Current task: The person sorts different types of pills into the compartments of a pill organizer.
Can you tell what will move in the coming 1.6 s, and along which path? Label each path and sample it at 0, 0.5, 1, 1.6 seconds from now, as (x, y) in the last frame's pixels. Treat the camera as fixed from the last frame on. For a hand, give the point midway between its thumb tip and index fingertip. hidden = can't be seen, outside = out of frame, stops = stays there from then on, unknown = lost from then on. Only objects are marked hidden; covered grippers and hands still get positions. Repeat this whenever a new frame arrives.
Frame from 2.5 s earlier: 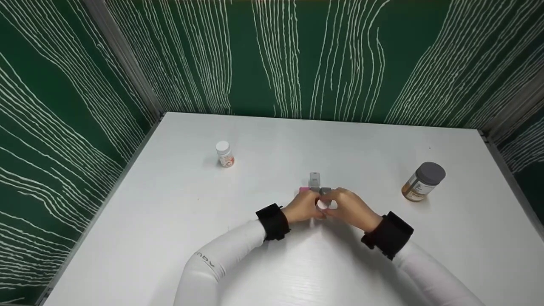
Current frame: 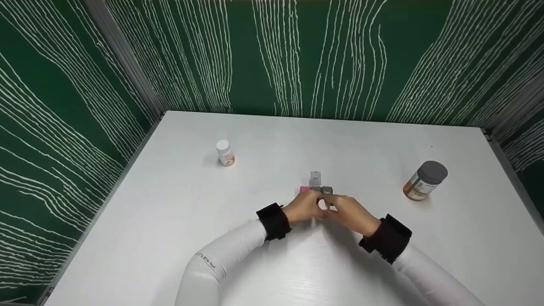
small white pill bottle: (323, 207) (322, 206) (324, 207) (379, 178)
right hand: (333, 206) (334, 206) (334, 205) (391, 174)

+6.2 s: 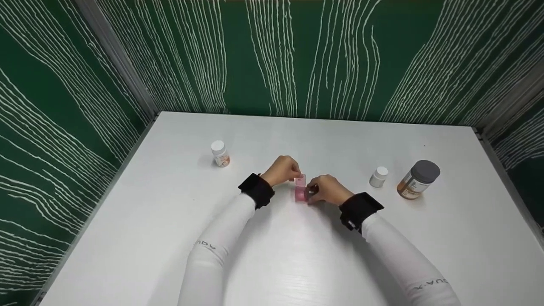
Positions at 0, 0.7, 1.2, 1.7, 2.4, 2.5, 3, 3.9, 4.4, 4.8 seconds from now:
white pill bottle with orange label: (221, 156) (221, 156) (221, 156) (226, 156) (233, 157) (233, 158) (290, 186) (311, 213) stops
white screw cap: (218, 145) (218, 145) (218, 145) (222, 146) (230, 146) (231, 146) (290, 175) (313, 203) stops
left hand: (312, 176) (308, 177) (297, 163) (237, 137) unknown

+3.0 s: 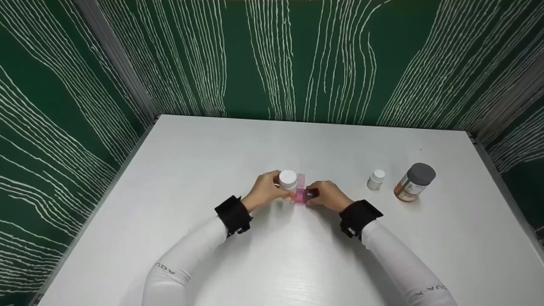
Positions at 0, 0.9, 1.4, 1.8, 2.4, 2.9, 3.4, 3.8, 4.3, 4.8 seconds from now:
white pill bottle with orange label: (288, 188) (309, 215) stops
white screw cap: (288, 178) (311, 205) stops
left hand: (301, 186) (323, 212) stops
right hand: (318, 196) (327, 186) (318, 203) stops

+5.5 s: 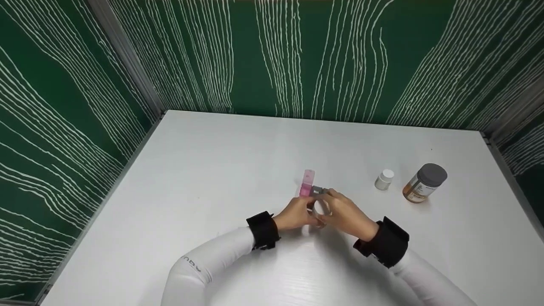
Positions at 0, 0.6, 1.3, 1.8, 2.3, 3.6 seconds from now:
white pill bottle with orange label: (320, 215) (321, 214) (321, 213) (321, 214) (322, 214) (342, 198)
white screw cap: (321, 207) (349, 195) (374, 199) stops
left hand: (334, 213) (334, 216) (334, 216) (334, 216) (335, 216) (317, 188)
right hand: (326, 206) (355, 195) (386, 196) (386, 197) (375, 198) (351, 200)

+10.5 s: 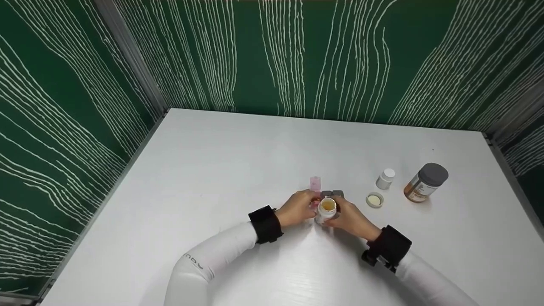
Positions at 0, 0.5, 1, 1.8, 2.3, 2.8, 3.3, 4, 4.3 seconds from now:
white screw cap: (375, 200) (375, 200) (370, 197) (331, 198) stops
left hand: (330, 206) (339, 212) (339, 209) stops
right hand: (334, 211) (376, 197) (382, 195) (340, 196) (337, 201) (337, 196) (337, 199) (336, 200) (337, 195)

